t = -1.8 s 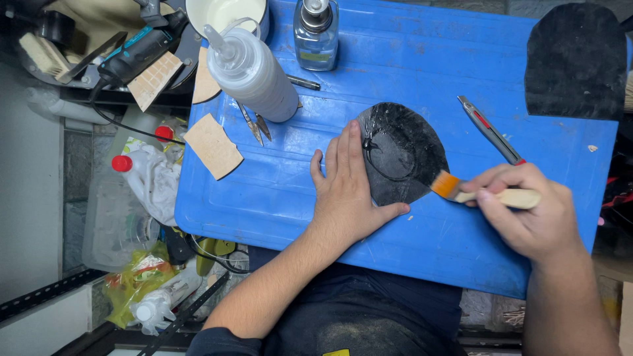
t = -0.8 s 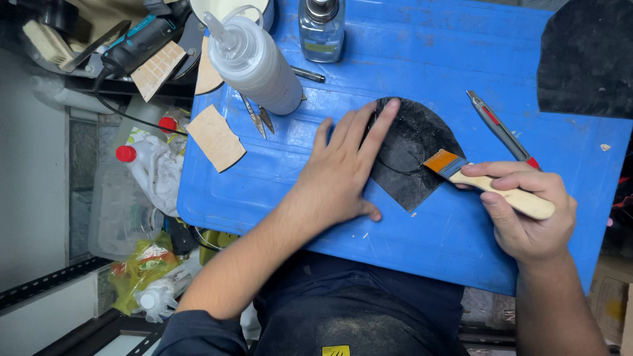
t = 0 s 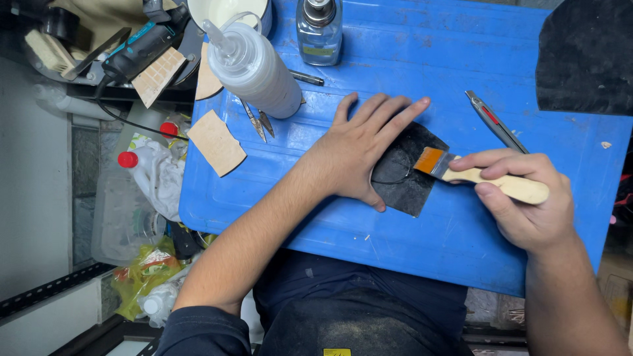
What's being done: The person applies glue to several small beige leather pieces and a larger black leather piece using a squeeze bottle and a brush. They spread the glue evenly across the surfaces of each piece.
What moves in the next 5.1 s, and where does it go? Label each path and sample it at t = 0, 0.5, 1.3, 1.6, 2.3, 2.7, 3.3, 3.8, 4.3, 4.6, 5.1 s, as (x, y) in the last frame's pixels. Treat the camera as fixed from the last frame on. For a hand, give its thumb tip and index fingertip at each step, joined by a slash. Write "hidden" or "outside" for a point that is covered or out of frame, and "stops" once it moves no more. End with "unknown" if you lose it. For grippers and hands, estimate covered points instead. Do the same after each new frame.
black leather piece: (408, 168) (403, 166) (394, 158) (396, 153) (384, 137) (387, 136) (389, 138) (398, 132) (395, 128) (405, 153) (392, 157)
flat brush with wooden handle: (481, 177) (466, 185) (478, 180) (488, 174) (453, 155) (486, 150) (450, 164) (475, 175) (477, 168) (531, 187) (484, 175)
left hand: (376, 217)/(421, 103) (374, 216)/(419, 103) (393, 207)/(374, 105) (399, 202)/(368, 105) (407, 180)/(353, 102) (412, 182)/(352, 100) (393, 192)/(350, 118) (394, 186)/(346, 108) (397, 182)/(340, 111) (422, 251)/(355, 161) (404, 133)/(382, 66)
right hand: (480, 185)/(488, 173) (476, 185)/(484, 181) (466, 182)/(473, 179) (471, 169)/(480, 168) (463, 150)/(471, 145) (478, 134)/(489, 134) (447, 171)/(460, 165) (465, 163)/(478, 163) (471, 158)/(485, 161) (551, 144)/(532, 176) (490, 126)/(478, 150)

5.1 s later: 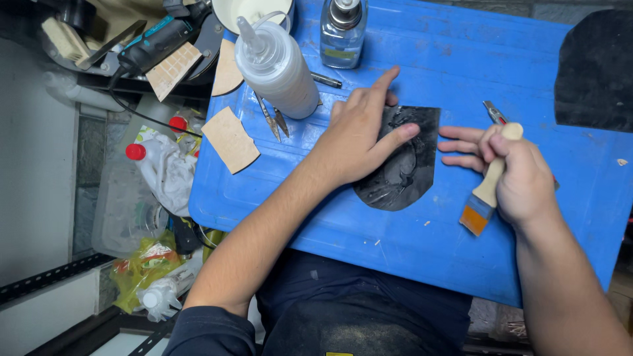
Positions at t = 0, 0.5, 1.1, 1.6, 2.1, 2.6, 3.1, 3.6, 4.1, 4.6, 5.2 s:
black leather piece: (401, 160) (383, 164) (383, 162) (382, 163) (382, 163) (381, 166) (382, 163) (385, 167) (383, 166) (385, 169) (387, 165)
flat brush with wooden handle: (492, 180) (443, 169) (449, 160) (460, 163) (475, 178) (451, 178) (426, 195) (463, 164) (431, 162) (436, 160) (414, 183)
left hand: (413, 137)/(392, 70) (378, 169)/(358, 93) (376, 168)/(341, 101) (374, 168)/(332, 105) (374, 169)/(328, 107) (376, 172)/(321, 105) (373, 174)/(316, 106) (372, 175)/(312, 112) (373, 174)/(313, 113) (378, 177)/(320, 113) (378, 174)/(319, 114)
right hand: (498, 131)/(486, 155) (457, 156)/(462, 152) (455, 155)/(464, 147) (460, 165)/(474, 160) (463, 154)/(474, 161) (446, 187)/(464, 179) (410, 211)/(424, 186) (447, 163)/(458, 153) (432, 177)/(427, 161) (425, 153)/(426, 145) (415, 181)/(415, 166)

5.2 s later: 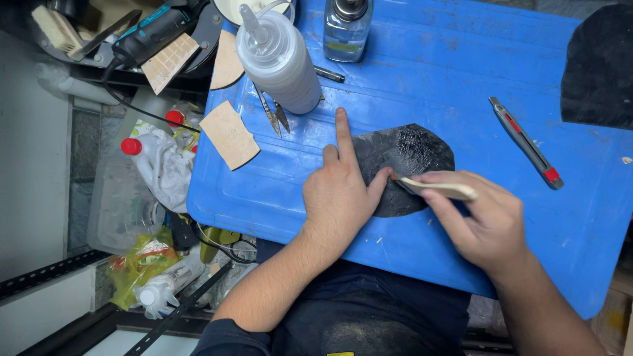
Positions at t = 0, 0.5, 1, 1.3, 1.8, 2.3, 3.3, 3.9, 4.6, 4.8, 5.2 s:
black leather piece: (402, 166) (402, 164) (403, 166) (406, 150) (411, 143) (404, 137) (404, 149) stops
flat brush with wooden handle: (431, 187) (500, 168) (556, 153) (506, 179) (506, 140) (457, 134) (477, 168) (545, 137) (532, 134) (534, 134) (543, 134)
translucent glue squeeze bottle: (279, 63) (279, 63) (279, 63) (279, 63) (279, 63) (279, 63) (338, 82) (530, 76) (487, 90) (489, 90) (499, 88)
left hand: (390, 175)/(333, 110) (388, 173)/(318, 114) (371, 182)/(319, 128) (369, 172)/(319, 110) (383, 186)/(376, 126) (398, 208)/(396, 164) (376, 113)/(268, 53) (412, 127)/(410, 103) (365, 119)/(365, 110) (364, 122)/(366, 99) (377, 144)/(367, 133)
right hand: (432, 185)/(434, 170) (499, 168)/(497, 159) (570, 137)/(555, 144) (506, 160)/(496, 163) (499, 138)/(505, 131) (449, 128)/(448, 120) (489, 145)/(472, 151) (564, 86)/(543, 81) (488, 105)/(501, 95) (488, 105)/(501, 96) (501, 100)/(513, 93)

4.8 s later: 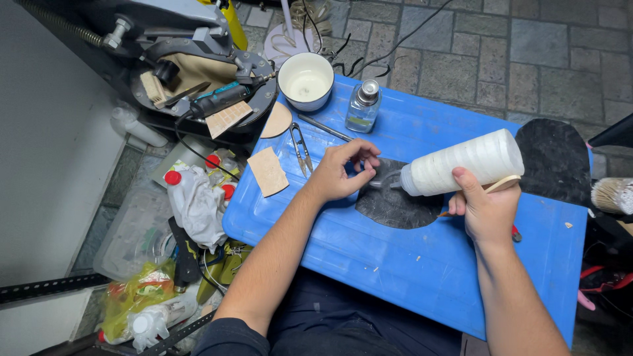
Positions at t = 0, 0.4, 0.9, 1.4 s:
flat brush with wooden handle: (490, 190) (495, 190) (500, 188) (514, 187)
translucent glue squeeze bottle: (460, 163) (466, 162) (469, 163) (486, 160)
left hand: (374, 172)/(376, 157) (382, 190)/(375, 182) (380, 187)/(372, 180) (397, 186)/(389, 179)
right hand: (458, 168)/(467, 164) (466, 165)/(474, 163) (468, 166)/(476, 163) (494, 160)/(497, 157)

